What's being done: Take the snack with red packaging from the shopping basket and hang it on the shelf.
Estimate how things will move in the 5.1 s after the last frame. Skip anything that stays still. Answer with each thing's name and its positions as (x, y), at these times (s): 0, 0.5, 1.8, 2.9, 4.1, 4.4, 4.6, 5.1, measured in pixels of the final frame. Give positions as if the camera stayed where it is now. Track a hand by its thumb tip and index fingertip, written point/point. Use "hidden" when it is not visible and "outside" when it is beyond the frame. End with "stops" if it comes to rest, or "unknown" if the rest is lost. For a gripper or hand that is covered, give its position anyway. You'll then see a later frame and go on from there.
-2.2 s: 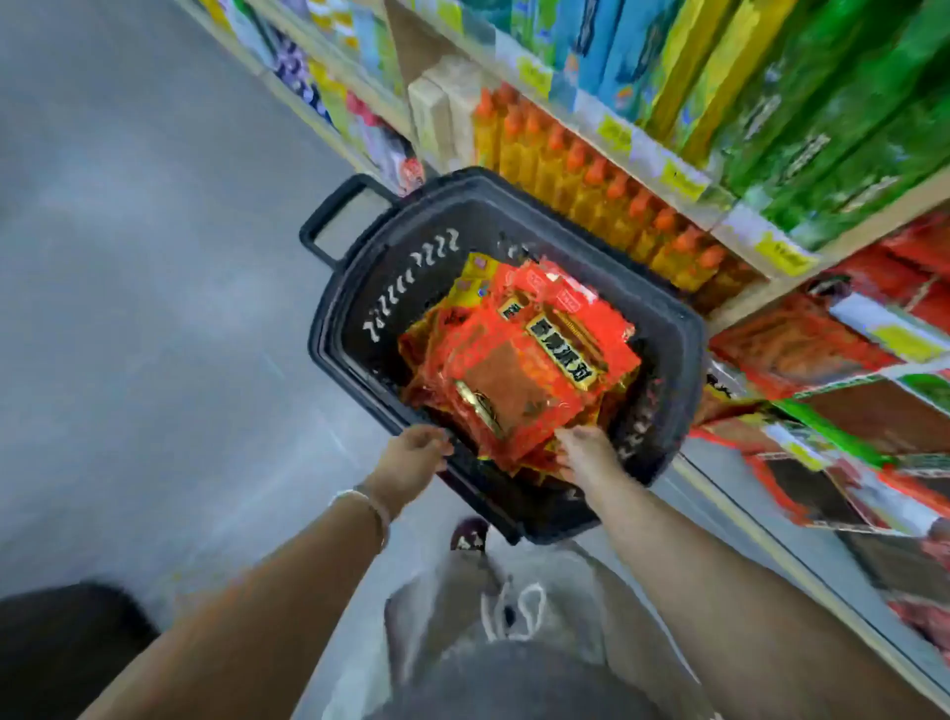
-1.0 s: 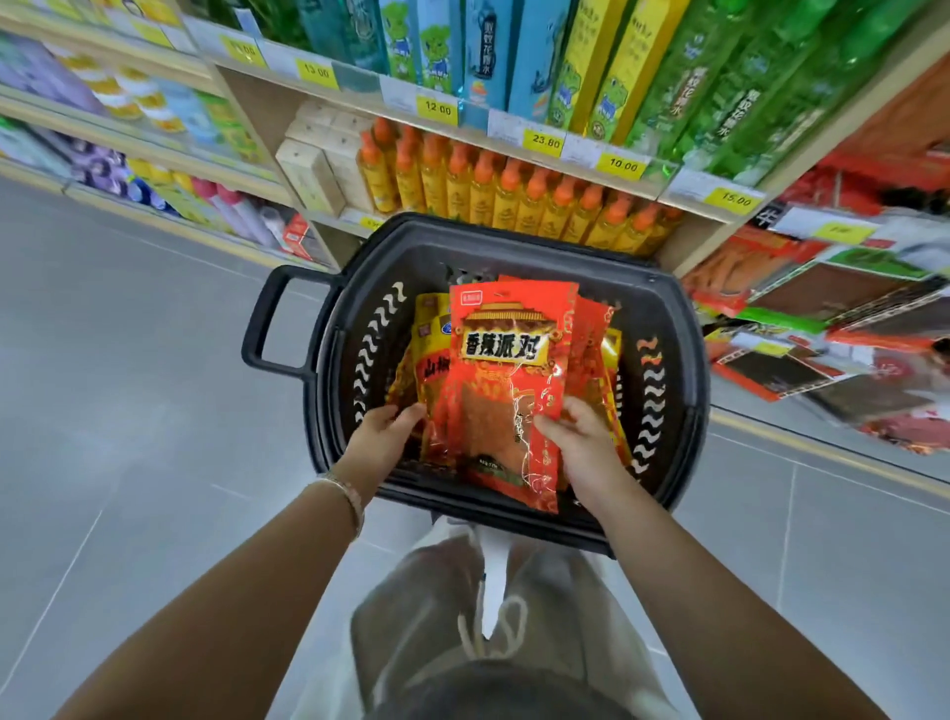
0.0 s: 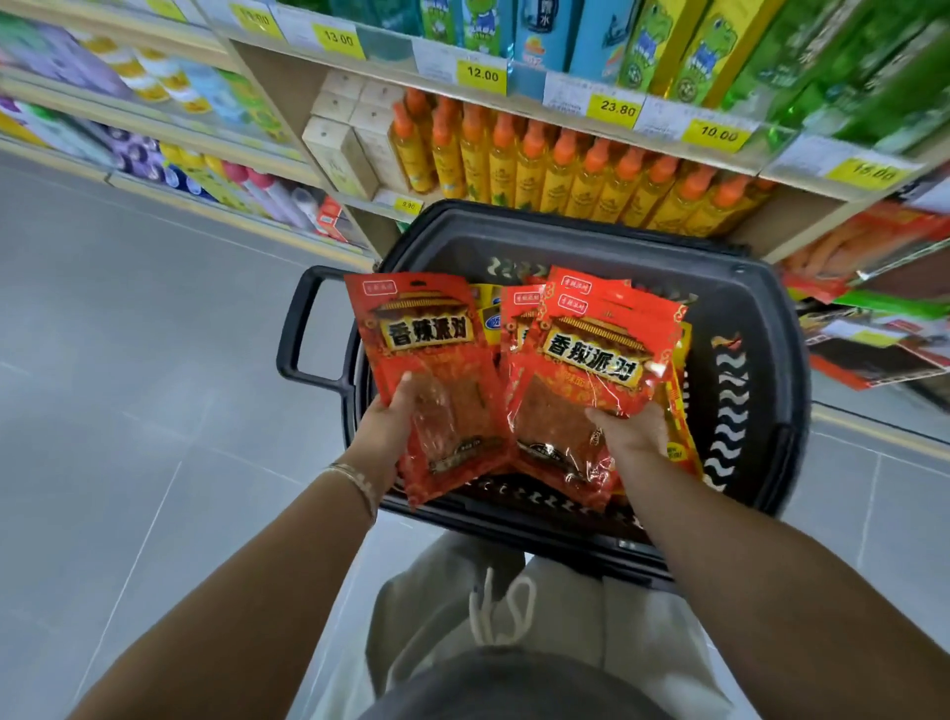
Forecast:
red snack packet: (432, 386) (558, 316) outside hidden hidden hidden hidden hidden
red snack packet: (586, 386) (812, 438) hidden hidden hidden hidden hidden hidden
left hand: (411, 366)/(418, 380) (553, 346)/(556, 351) unknown
right hand: (582, 408)/(640, 408) (799, 454)/(790, 454) unknown

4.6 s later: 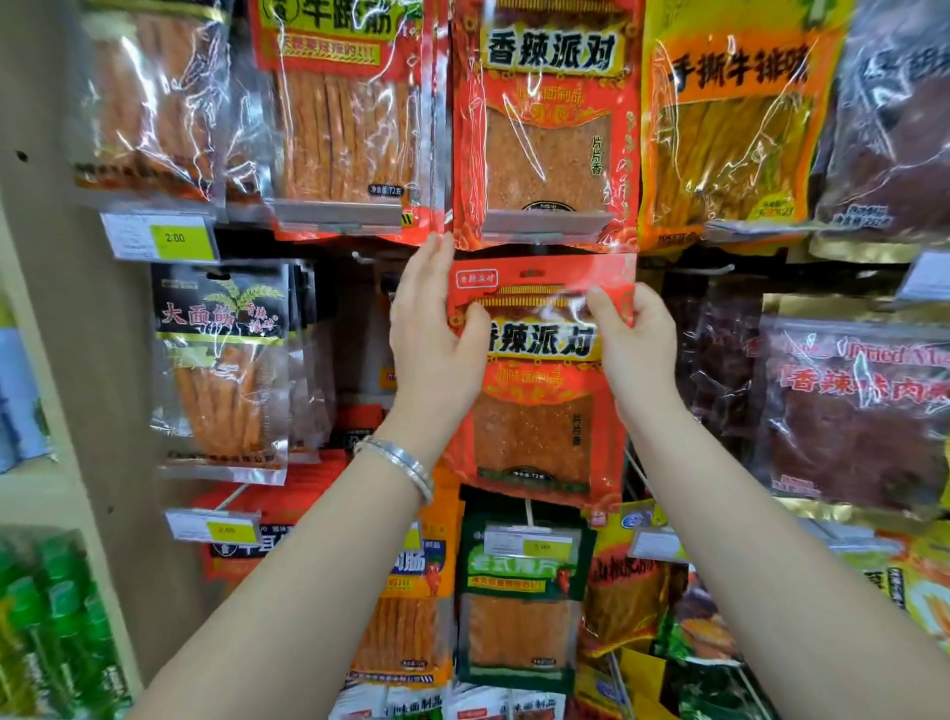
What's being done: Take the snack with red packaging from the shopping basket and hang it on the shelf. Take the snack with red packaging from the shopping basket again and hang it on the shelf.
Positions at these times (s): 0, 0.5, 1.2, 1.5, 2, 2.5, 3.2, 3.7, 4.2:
red snack packet: (537, 380) (539, 390) (513, 379) stops
left hand: (472, 302)/(448, 238) (504, 290)/(486, 224) (447, 597)/(456, 578) outside unknown
right hand: (593, 287)/(589, 310) (589, 285)/(589, 309) (564, 604)/(568, 593) outside unknown

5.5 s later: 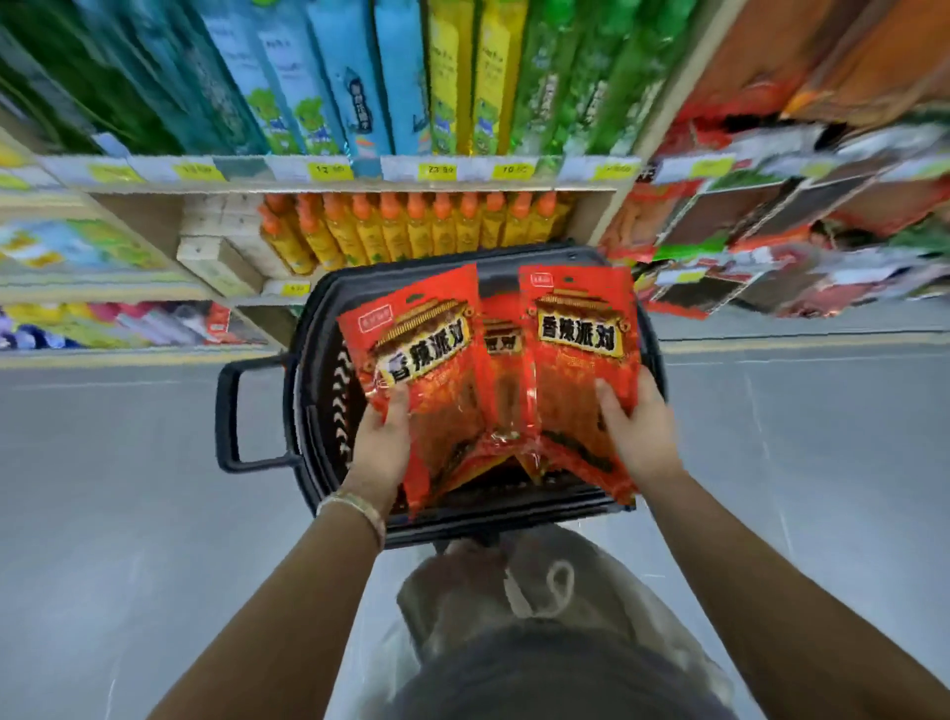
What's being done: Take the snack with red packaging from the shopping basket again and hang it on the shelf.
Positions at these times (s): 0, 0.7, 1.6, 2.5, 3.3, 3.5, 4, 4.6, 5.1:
red snack packet: (425, 380) (824, 391) outside outside outside outside outside outside outside
red snack packet: (582, 374) outside outside outside hidden hidden hidden hidden hidden
left hand: (396, 372)/(383, 390) (823, 404)/(795, 393) outside unknown
right hand: (599, 376)/(607, 369) outside outside unknown

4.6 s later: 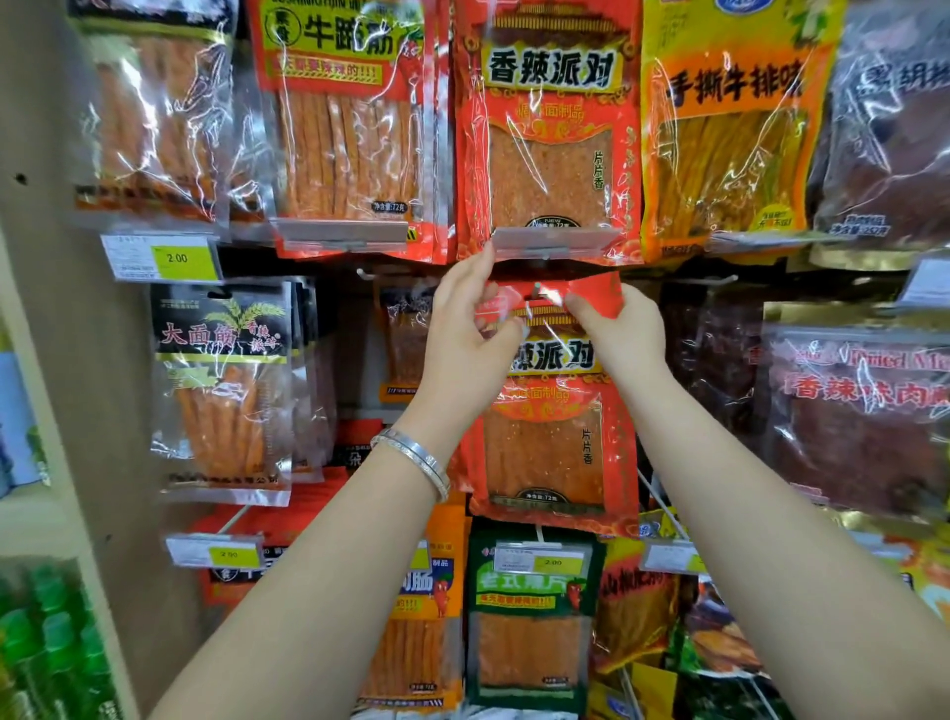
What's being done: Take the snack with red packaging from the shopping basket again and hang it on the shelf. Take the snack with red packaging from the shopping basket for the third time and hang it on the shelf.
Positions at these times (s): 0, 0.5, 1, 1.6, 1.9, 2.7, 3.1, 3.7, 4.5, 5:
red snack packet: (549, 401) (529, 382) stops
left hand: (512, 314)/(488, 239) (485, 479)/(493, 442) outside unknown
right hand: (568, 286)/(580, 295) (580, 437)/(614, 395) outside unknown

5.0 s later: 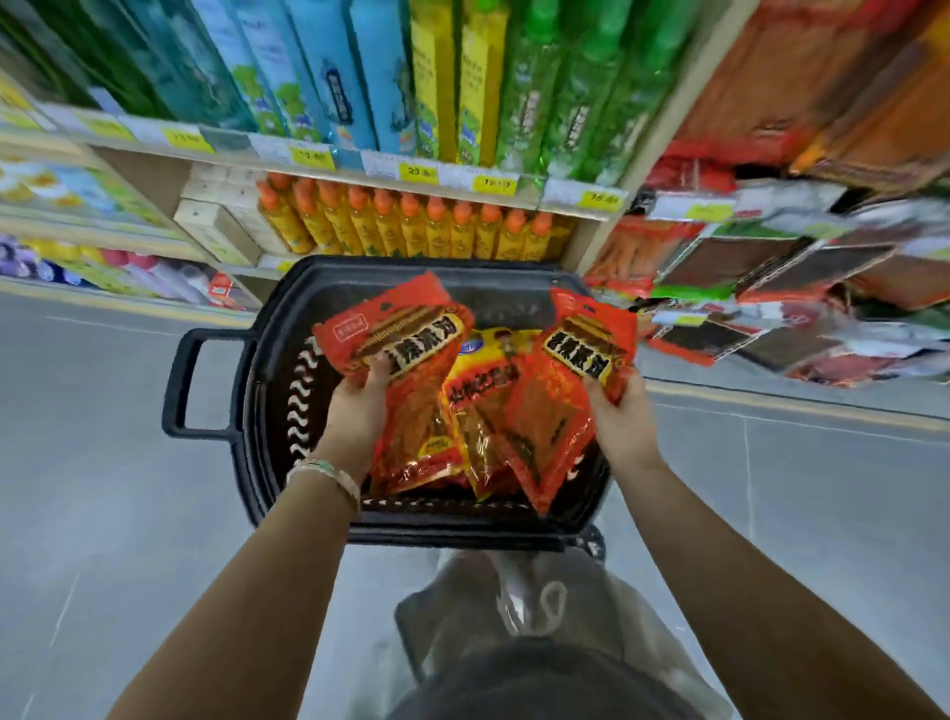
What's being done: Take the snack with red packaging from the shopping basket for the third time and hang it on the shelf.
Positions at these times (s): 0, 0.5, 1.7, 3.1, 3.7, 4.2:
red snack packet: (405, 379) (763, 367) outside outside hidden hidden
red snack packet: (564, 395) (913, 455) outside hidden hidden hidden
left hand: (375, 349)/(379, 359) (755, 374)/(761, 385) outside unknown
right hand: (588, 374)/(592, 367) outside/(949, 465) unknown

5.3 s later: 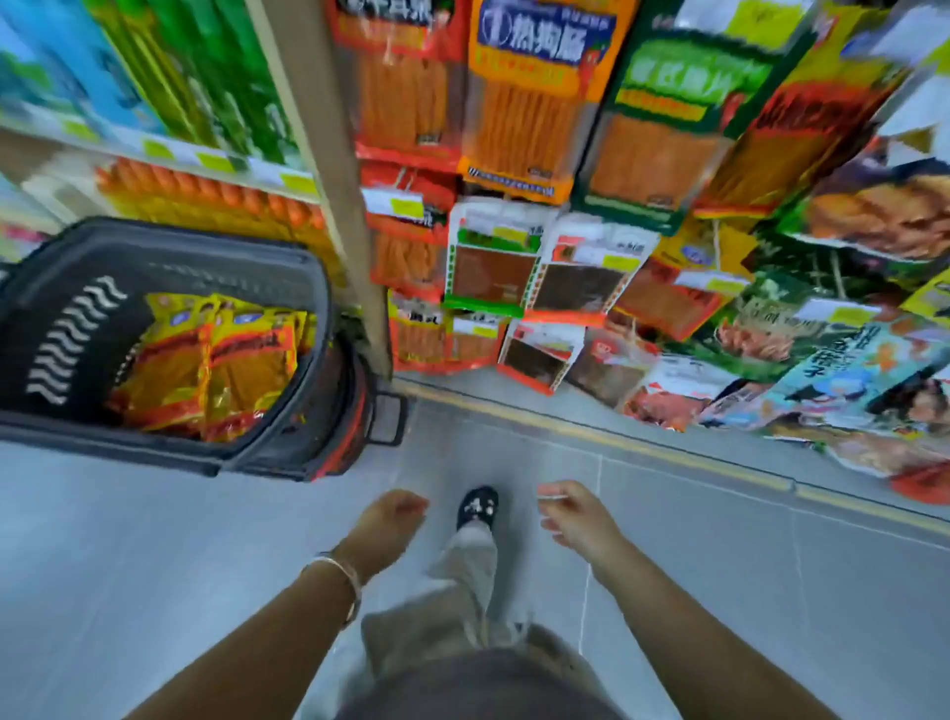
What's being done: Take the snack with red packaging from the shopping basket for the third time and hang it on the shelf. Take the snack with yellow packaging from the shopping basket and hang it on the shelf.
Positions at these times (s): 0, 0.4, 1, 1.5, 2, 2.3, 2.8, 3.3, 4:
yellow snack packet: (249, 368) (249, 368) (249, 368) (249, 368) (197, 349) (103, 316) (15, 375) (11, 365) (86, 245)
yellow snack packet: (168, 361) (168, 361) (168, 361) (168, 361) (168, 361) (166, 363) (164, 367) (174, 364) (179, 295)
left hand: (416, 519)/(424, 514) (269, 678)/(282, 666) (9, 509)/(36, 494) (91, 413)/(101, 403) (95, 398)/(104, 394) (51, 334)/(81, 371) outside outside (23, 212)/(55, 235)
right hand: (542, 504)/(539, 498) (464, 608)/(460, 616) (167, 409)/(167, 406) (264, 376)/(303, 377) (219, 348)/(218, 353) (126, 303)/(128, 304) (175, 365)/(211, 360) (172, 371)/(219, 362) (222, 325)/(197, 307)

